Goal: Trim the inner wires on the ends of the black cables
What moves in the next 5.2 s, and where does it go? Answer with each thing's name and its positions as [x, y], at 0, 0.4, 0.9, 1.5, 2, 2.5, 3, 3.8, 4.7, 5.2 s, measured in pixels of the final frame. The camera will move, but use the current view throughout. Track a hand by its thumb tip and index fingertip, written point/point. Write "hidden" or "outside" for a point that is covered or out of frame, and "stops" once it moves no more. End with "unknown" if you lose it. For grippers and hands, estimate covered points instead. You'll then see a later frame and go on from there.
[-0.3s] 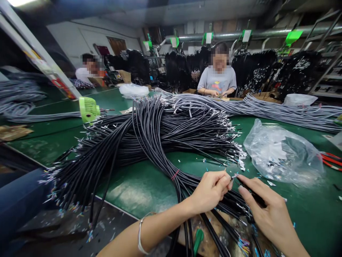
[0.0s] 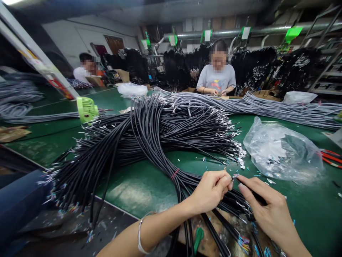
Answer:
black thread snips: [255, 195] [256, 195] [268, 190] [268, 203] [272, 186] [273, 195] [261, 195] [261, 186] [261, 201] [257, 200]
black cable: [230, 179] [231, 179] [231, 180] [237, 187] [241, 202] [237, 184] [236, 183] [237, 187] [231, 186] [231, 186]
left hand: [234, 175]/[229, 190] [235, 178]/[232, 192] [240, 181]/[236, 192] [248, 192]/[235, 194] [242, 198]/[239, 205] [240, 188]/[239, 192] [241, 189]/[238, 186] [246, 190]/[246, 184] [227, 190]/[243, 199] [228, 189]/[242, 197]
right hand: [241, 188]/[234, 177] [242, 189]/[236, 178] [250, 184]/[249, 171] [248, 189]/[243, 181] [249, 194]/[247, 177] [256, 185]/[250, 179] [249, 190]/[244, 186] [243, 186]/[236, 185] [243, 192]/[234, 184] [241, 190]/[232, 184]

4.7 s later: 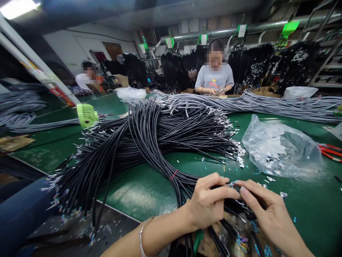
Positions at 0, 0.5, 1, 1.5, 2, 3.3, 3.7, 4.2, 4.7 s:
black thread snips: [258, 199] [255, 198] [253, 195] [254, 194] [254, 194] [264, 188] [263, 195] [259, 188] [309, 181]
black cable: [228, 186] [227, 185] [227, 185] [227, 185] [227, 185] [231, 187] [235, 191] stops
left hand: [223, 190]/[239, 198] [224, 188]/[239, 196] [224, 188]/[239, 196] [225, 188]/[239, 196] [225, 188]/[238, 195] [234, 185]/[236, 197] [237, 194]/[238, 196] [237, 192]/[235, 192] [233, 189]/[233, 205]
right hand: [240, 191]/[231, 183] [238, 189]/[230, 183] [238, 190]/[232, 183] [239, 190]/[233, 185] [239, 191]/[234, 185] [245, 187]/[242, 178] [243, 190]/[243, 192] [241, 184]/[245, 190] [269, 177]/[267, 179]

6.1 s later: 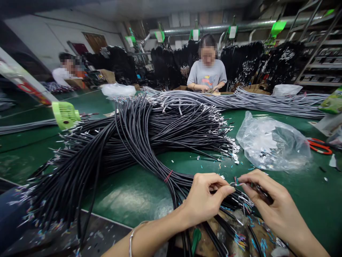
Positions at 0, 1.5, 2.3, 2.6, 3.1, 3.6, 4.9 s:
black cable: [231, 186] [234, 194] [233, 191] [231, 184] [229, 183] stops
left hand: [232, 187]/[231, 195] [228, 192]/[230, 210] [235, 197]/[232, 188] [231, 188]/[241, 180] [232, 184]/[233, 182] [231, 185]/[229, 183] [231, 188]/[231, 184]
right hand: [245, 187]/[241, 186] [241, 193]/[238, 197] [241, 190]/[238, 194] [241, 186]/[236, 188] [237, 189]/[235, 196] [241, 189]/[232, 178] [239, 190]/[230, 181]

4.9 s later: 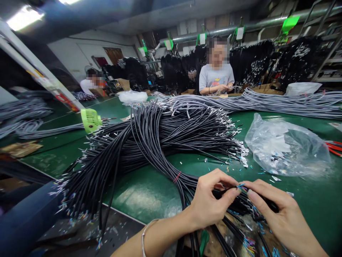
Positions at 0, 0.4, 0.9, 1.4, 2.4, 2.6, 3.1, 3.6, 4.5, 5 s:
black thread snips: [265, 201] [265, 201] [265, 202] [273, 198] [265, 212] [266, 209] [261, 183] [280, 192] [269, 192] [267, 186]
black cable: [235, 188] [234, 187] [234, 184] [233, 192] [238, 189] [238, 191] [238, 190] [239, 192] [240, 191] [242, 192]
left hand: [239, 191]/[238, 188] [241, 193]/[238, 184] [238, 186]/[238, 196] [237, 191]/[233, 203] [244, 186]/[237, 203] [244, 188]/[235, 204] [249, 195]/[239, 193] [246, 189]/[238, 202] [242, 189]/[241, 199] [244, 193]/[240, 196]
right hand: [247, 194]/[238, 185] [247, 192]/[239, 183] [248, 194]/[240, 185] [252, 192]/[247, 183] [258, 199]/[246, 190] [254, 195]/[246, 193] [244, 186]/[246, 190] [263, 183]/[262, 184] [248, 187]/[250, 193] [249, 190]/[252, 197]

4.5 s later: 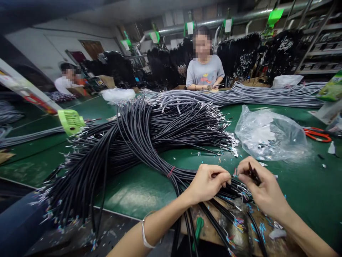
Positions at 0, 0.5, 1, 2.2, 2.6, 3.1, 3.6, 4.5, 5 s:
black thread snips: [254, 175] [253, 170] [270, 176] [250, 178] [262, 175] [259, 179] [255, 182] [252, 183] [255, 177]
black cable: [230, 177] [231, 178] [228, 179] [228, 175] [225, 173] [228, 175] [226, 175] [217, 165] [222, 199]
left hand: [231, 175]/[231, 185] [233, 179]/[230, 182] [233, 175]/[226, 191] [234, 177]/[226, 183] [232, 176]/[224, 180] [233, 179]/[223, 182] [233, 180]/[223, 181] [226, 168]/[222, 175] [229, 204]/[230, 204]
right hand: [236, 173]/[238, 178] [237, 175]/[240, 181] [249, 170]/[247, 170] [243, 173]/[238, 173] [248, 167]/[243, 166] [240, 173]/[236, 174] [238, 177]/[234, 177] [241, 179]/[241, 185] [246, 176]/[239, 171]

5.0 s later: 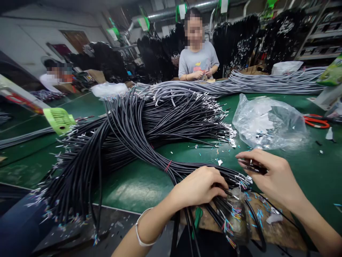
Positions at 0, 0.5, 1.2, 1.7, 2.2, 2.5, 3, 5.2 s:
black thread snips: [253, 166] [252, 167] [207, 241] [248, 169] [243, 167] [242, 170] [244, 170] [232, 163]
black cable: [220, 190] [213, 158] hidden hidden hidden hidden hidden hidden
black cable: hidden hidden [200, 158] [218, 160] [217, 159] [218, 161] [218, 161] hidden
left hand: [227, 194]/[229, 193] [220, 159]/[215, 162] [205, 149]/[203, 132] [222, 163]/[224, 164] [224, 160]/[221, 163] [226, 165]/[221, 166] [225, 163]/[222, 165] unknown
right hand: [244, 165]/[236, 161] [235, 166]/[232, 168] [207, 241]/[204, 250] [234, 166]/[226, 152] [230, 166]/[227, 148] [230, 167]/[222, 158] [231, 166]/[224, 159] [222, 174]/[230, 169]

